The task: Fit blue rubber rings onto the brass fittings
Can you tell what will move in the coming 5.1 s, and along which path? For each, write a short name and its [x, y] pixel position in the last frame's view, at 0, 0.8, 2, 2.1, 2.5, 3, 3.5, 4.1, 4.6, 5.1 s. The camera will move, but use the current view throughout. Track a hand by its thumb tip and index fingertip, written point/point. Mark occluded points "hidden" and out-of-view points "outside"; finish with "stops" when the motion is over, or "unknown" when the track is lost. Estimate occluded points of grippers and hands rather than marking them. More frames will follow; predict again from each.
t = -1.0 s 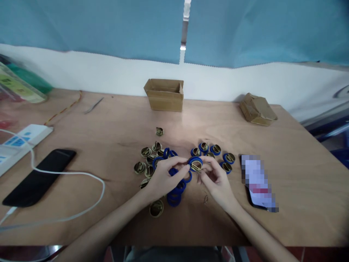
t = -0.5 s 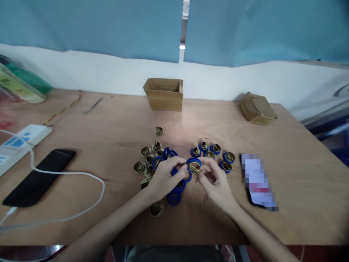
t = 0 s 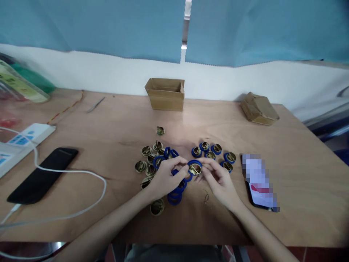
brass fitting with blue ring: [195, 168] [196, 170] [193, 163] [193, 163] [193, 167] [194, 172] [194, 172] [192, 175] [187, 164] [185, 161]
left hand: [188, 166]/[190, 168] [189, 166]/[192, 167] [190, 171]/[190, 171] [190, 171]/[190, 171] [193, 175]/[192, 162] [191, 179]/[198, 169] [191, 179]/[198, 165] [192, 182]/[202, 169] [189, 172]/[188, 156] [187, 169]/[184, 153]
right hand: [201, 166]/[195, 163] [201, 166]/[196, 166] [200, 167]/[195, 159] [200, 167]/[194, 159] [201, 166]/[195, 163] [200, 168]/[200, 169] [199, 170]/[199, 169] [198, 172]/[198, 174] [210, 160]/[211, 162] [197, 172]/[200, 169]

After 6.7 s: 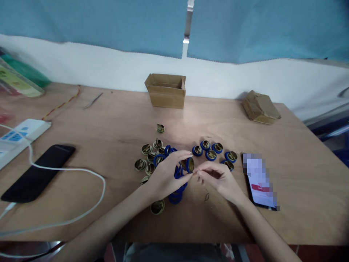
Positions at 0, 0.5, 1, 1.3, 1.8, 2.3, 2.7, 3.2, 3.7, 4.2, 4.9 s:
left hand: [189, 171]/[192, 155] [193, 177]/[198, 162] [191, 175]/[197, 163] [188, 173]/[199, 161] [185, 173]/[198, 167] [185, 174]/[198, 168] [186, 175]/[199, 169] [186, 175]/[200, 169] [187, 176]/[200, 171] [187, 176]/[200, 169] [188, 173]/[197, 163]
right hand: [198, 172]/[195, 174] [196, 174]/[196, 175] [195, 175]/[195, 177] [195, 175]/[191, 172] [195, 177]/[189, 173] [196, 178]/[189, 173] [196, 179]/[188, 175] [198, 176]/[188, 174] [201, 176]/[190, 174] [206, 175]/[192, 171] [197, 176]/[193, 168]

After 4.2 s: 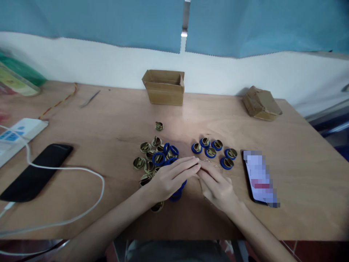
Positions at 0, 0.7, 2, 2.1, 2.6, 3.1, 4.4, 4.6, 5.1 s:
brass fitting with blue ring: hidden [190, 168] [190, 166] [189, 166] [191, 166] [186, 163] [208, 132] [210, 128] [205, 130]
left hand: [186, 174]/[200, 167] [188, 171]/[196, 161] [194, 174]/[196, 158] [195, 177]/[197, 157] [194, 178]/[200, 156] [192, 172]/[193, 155] [180, 155]/[178, 146] [167, 146]/[165, 147] [165, 140]/[165, 140]
right hand: [205, 173]/[191, 169] [196, 173]/[192, 165] [194, 181]/[189, 169] [194, 181]/[189, 167] [194, 181]/[190, 163] [199, 176]/[191, 163] [213, 143]/[211, 142] [215, 127]/[214, 129] [198, 139]/[196, 140]

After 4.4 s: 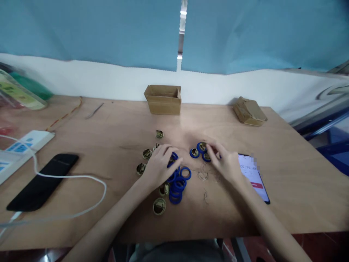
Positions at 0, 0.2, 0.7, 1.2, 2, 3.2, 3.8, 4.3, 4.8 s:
blue rubber ring: hidden hidden [165, 140] [167, 145] [171, 154] [177, 153] [184, 160] [184, 158] [186, 155]
left hand: [179, 159]/[178, 151] [167, 152]/[166, 153] [166, 146]/[165, 146] [170, 150]/[168, 144] [173, 157]/[176, 148] [171, 156]/[178, 156] [178, 168]/[184, 163] [176, 160]/[182, 155] [181, 159]/[183, 158]
right hand: [208, 147]/[206, 147] [209, 134]/[208, 135] [194, 144]/[193, 145] [178, 160]/[177, 160] [181, 157]/[178, 159] [182, 156]/[179, 153] [185, 165]/[181, 161] [185, 161]/[185, 161] [189, 156]/[187, 156]

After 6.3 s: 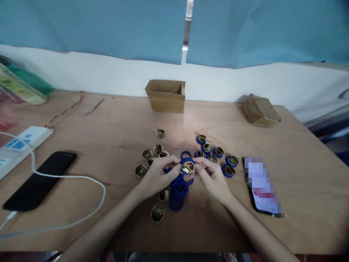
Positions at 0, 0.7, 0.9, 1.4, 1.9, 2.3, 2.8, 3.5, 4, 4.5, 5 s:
blue rubber ring: [188, 166] [187, 167] [188, 162] [189, 159] [185, 161] [179, 162] [182, 164] [184, 168] [181, 165] [183, 172] [179, 167]
round brass fitting: [188, 167] [187, 168] [188, 164] [189, 163] [185, 158] [179, 159] [182, 162] [184, 167] [181, 163] [182, 170] [178, 166]
thin wire clip: hidden hidden hidden hidden hidden hidden hidden [200, 176] [199, 172] [195, 170] [193, 168]
left hand: [181, 165]/[182, 172] [181, 161]/[180, 170] [184, 161]/[186, 166] [184, 165]/[188, 164] [186, 168]/[188, 153] [186, 168]/[181, 152] [187, 170]/[184, 156] [188, 174]/[187, 160] [186, 172]/[187, 161] [183, 179]/[189, 166] [182, 173]/[186, 163]
right hand: [193, 164]/[188, 167] [192, 164]/[187, 162] [193, 164]/[188, 157] [196, 161]/[191, 159] [191, 166]/[188, 161] [200, 157]/[198, 157] [204, 180]/[203, 175] [207, 177]/[204, 180] [199, 169]/[204, 171] [196, 163]/[196, 166] [196, 161]/[195, 166]

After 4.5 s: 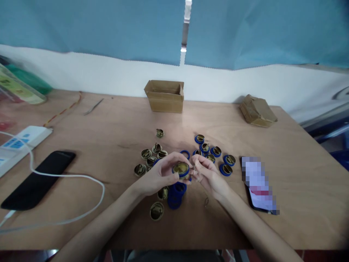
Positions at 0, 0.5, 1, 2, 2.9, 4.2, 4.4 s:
blue rubber ring: [181, 170] [177, 165] [176, 161] [177, 165] [182, 165] [185, 170] [183, 171]
round brass fitting: [181, 168] [176, 164] [176, 160] [177, 164] [185, 165] hidden hidden
thin wire clip: [193, 168] [191, 167] [190, 166] [188, 165] [192, 159] hidden hidden
left hand: [181, 177]/[187, 164] [180, 171]/[184, 161] [175, 163]/[180, 156] [181, 168]/[186, 160] [189, 174]/[187, 157] [182, 174]/[193, 162] [181, 173]/[192, 162]
right hand: [194, 161]/[194, 165] [193, 159]/[193, 165] [192, 160]/[192, 165] [188, 162]/[188, 173] [194, 158]/[195, 161] [189, 168]/[192, 172] [188, 169]/[192, 173]

